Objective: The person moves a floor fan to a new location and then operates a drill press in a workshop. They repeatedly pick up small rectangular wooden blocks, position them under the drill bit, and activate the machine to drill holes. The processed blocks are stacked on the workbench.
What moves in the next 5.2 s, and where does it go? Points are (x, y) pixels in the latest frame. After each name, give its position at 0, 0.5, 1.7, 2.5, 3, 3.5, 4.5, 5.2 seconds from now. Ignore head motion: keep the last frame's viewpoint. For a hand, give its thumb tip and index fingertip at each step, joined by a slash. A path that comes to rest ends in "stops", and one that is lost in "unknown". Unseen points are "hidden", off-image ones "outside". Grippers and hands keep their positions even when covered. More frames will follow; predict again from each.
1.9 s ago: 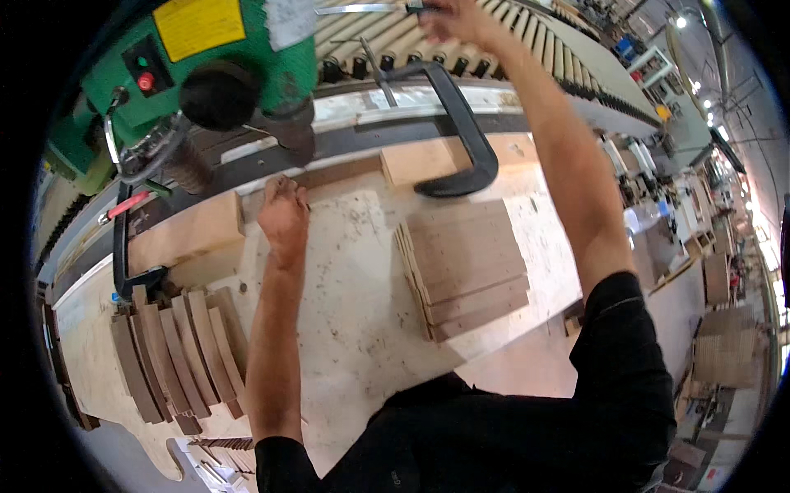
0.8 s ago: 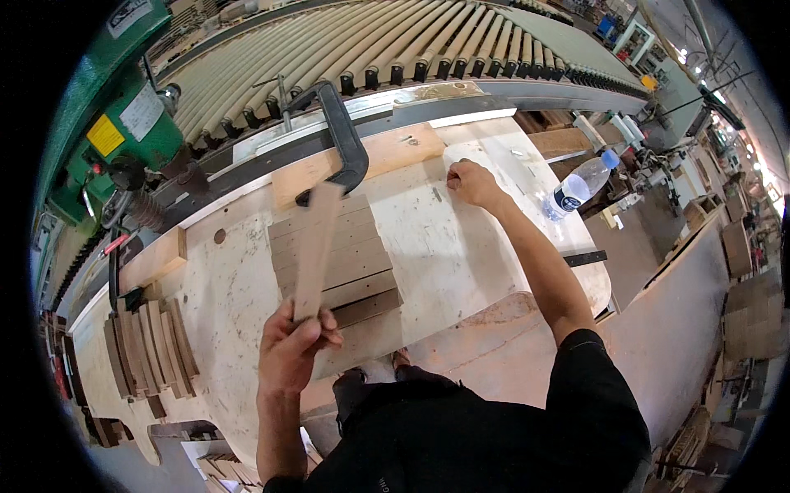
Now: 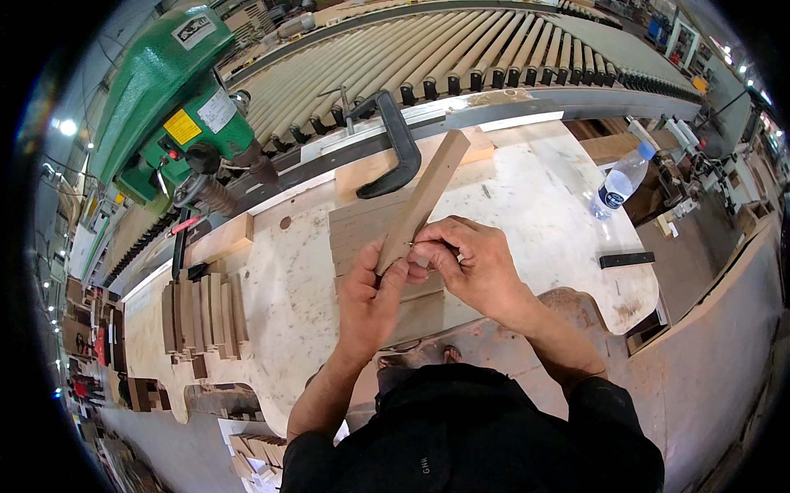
light wooden strip with drilled holes: (423, 201) (437, 207) (440, 218) (433, 237) (434, 241) (443, 241) (446, 257) (389, 296)
small metal screw: (410, 244) hidden hidden (465, 207) (467, 214) hidden hidden (488, 201)
left hand: (403, 264)/(402, 233) (411, 269)/(404, 236) (421, 278)/(411, 247) (408, 294)/(409, 268) (410, 298)/(410, 271) (411, 304)/(408, 271) (419, 314)/(414, 284) (348, 312)/(353, 305)
right hand: (425, 248)/(425, 240) (431, 258)/(432, 250) (435, 263)/(434, 258) (469, 211)/(469, 215) (470, 218)/(470, 221) (471, 224)/(470, 226) (468, 234)/(467, 235) (494, 206)/(492, 196)

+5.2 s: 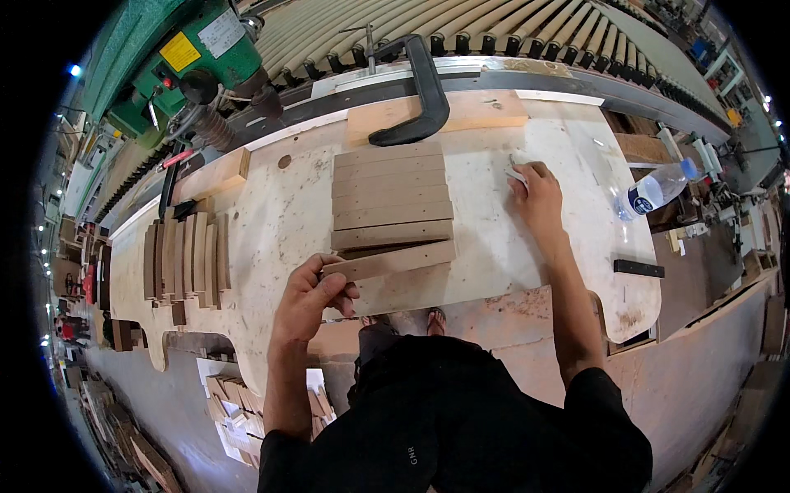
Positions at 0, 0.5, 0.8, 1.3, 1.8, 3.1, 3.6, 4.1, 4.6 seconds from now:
long dark brown board: (179, 313) (179, 313) (179, 313) (179, 313) (179, 313) (187, 314) (185, 315) (218, 396) (239, 343)
left hand: (341, 275)/(347, 266) (332, 269)/(309, 242) (323, 249)/(337, 219) (298, 227)/(330, 199) (314, 197)/(339, 179) (196, 316)/(188, 313) (198, 313)/(188, 308) (244, 450)/(230, 445) (235, 414)/(225, 401)
right hand: (517, 179)/(517, 168) (450, 249)/(471, 200) (452, 227)/(458, 193) (486, 203)/(462, 181) (479, 178)/(448, 159) (206, 312)/(174, 303) (192, 299)/(181, 296) (188, 312)/(183, 305) (194, 192)/(181, 194)

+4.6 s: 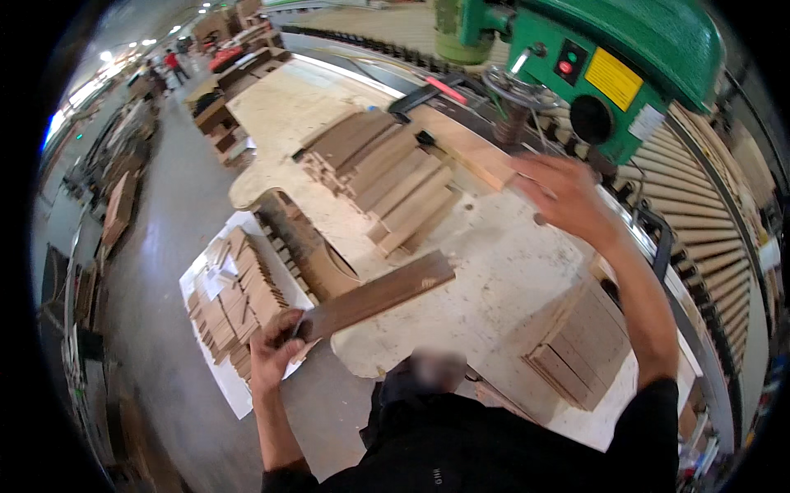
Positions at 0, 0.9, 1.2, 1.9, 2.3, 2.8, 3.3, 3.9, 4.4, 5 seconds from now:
long dark brown board: (373, 297) (293, 143) (301, 129) (289, 142) stops
brown wooden strip: hidden hidden hidden (526, 233) (550, 209) stops
wooden strip with one black face: (325, 133) (325, 133) (325, 133) (325, 133) (325, 133) (318, 143) (311, 118) (310, 105) (303, 137) (258, 387)
left hand: (303, 344)/(298, 317) (308, 142)/(302, 139) (314, 133)/(309, 136) (508, 229)/(511, 226) (534, 211)/(537, 205) (293, 157)/(295, 154) (298, 132)/(306, 138) (285, 133)/(301, 132) (271, 177)/(279, 168) (250, 422)/(226, 402)
right hand: (523, 188)/(514, 173) (693, 243)/(690, 236) (685, 220)/(684, 217) (661, 115)/(651, 111) (666, 116)/(662, 111) (686, 146)/(680, 144) (689, 177)/(683, 174) (701, 181)/(696, 178) (679, 215)/(676, 197) (268, 393)/(255, 362)

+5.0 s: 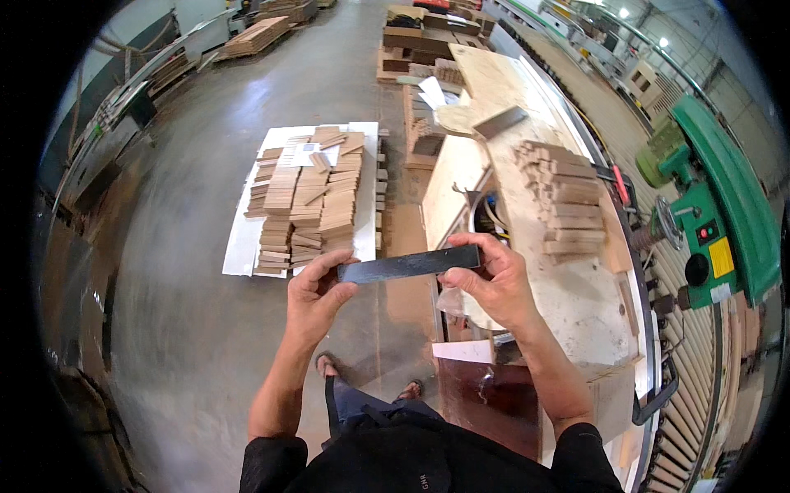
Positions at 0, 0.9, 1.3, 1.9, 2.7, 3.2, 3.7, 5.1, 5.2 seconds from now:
wooden strip with one black face: (409, 264) (146, 261) (151, 208) (164, 134) (233, 55) (285, 20) (333, 6) (413, 10) (417, 13)
left hand: (356, 288)/(349, 252) (128, 278)/(131, 270) (134, 218)/(138, 213) (152, 133)/(158, 136) (225, 52)/(226, 56) (278, 17)/(279, 20) (327, 1)/(329, 4) (407, 6)/(406, 7) (412, 9)/(411, 10)
right hand: (448, 275)/(450, 242) (150, 235)/(151, 235) (159, 187)/(161, 188) (175, 120)/(176, 122) (238, 49)/(240, 52) (290, 16)/(292, 18) (341, 4)/(343, 5) (412, 4)/(411, 6) (413, 5)/(412, 8)

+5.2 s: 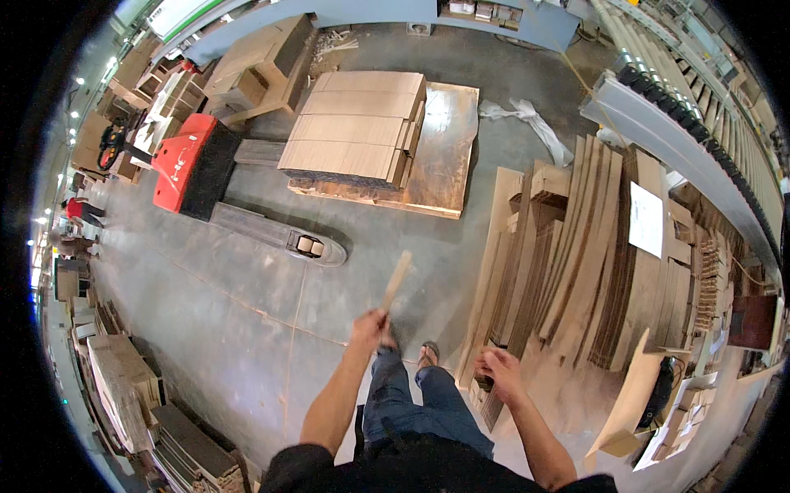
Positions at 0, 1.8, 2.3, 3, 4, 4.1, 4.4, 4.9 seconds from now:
left hand: (381, 308)/(385, 310) (400, 238)/(401, 244) (445, 378)/(450, 375) outside outside outside unknown
right hand: (489, 352)/(483, 349) (450, 379)/(454, 378) (427, 489)/(432, 484) outside outside outside outside outside

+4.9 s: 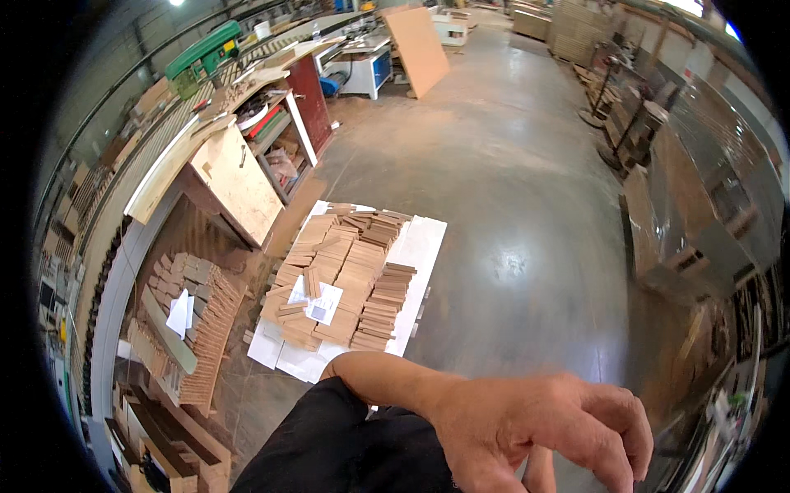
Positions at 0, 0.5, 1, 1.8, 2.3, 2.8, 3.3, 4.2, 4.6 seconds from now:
left hand: outside/(626, 488) (452, 37)/(505, 30) (448, 13)/(480, 10) (373, 27)/(385, 30) (321, 104)/(313, 108) (272, 74)/(268, 75) (257, 70)/(255, 72) (234, 87)/(230, 85) (235, 88)/(229, 86)
right hand: (533, 398)/(526, 403) (541, 235)/(538, 242) (518, 187)/(518, 193) (415, 100)/(416, 104) (345, 83)/(346, 88) (300, 63)/(300, 66) (280, 47)/(278, 50) (226, 44)/(223, 48) (209, 43)/(208, 45)

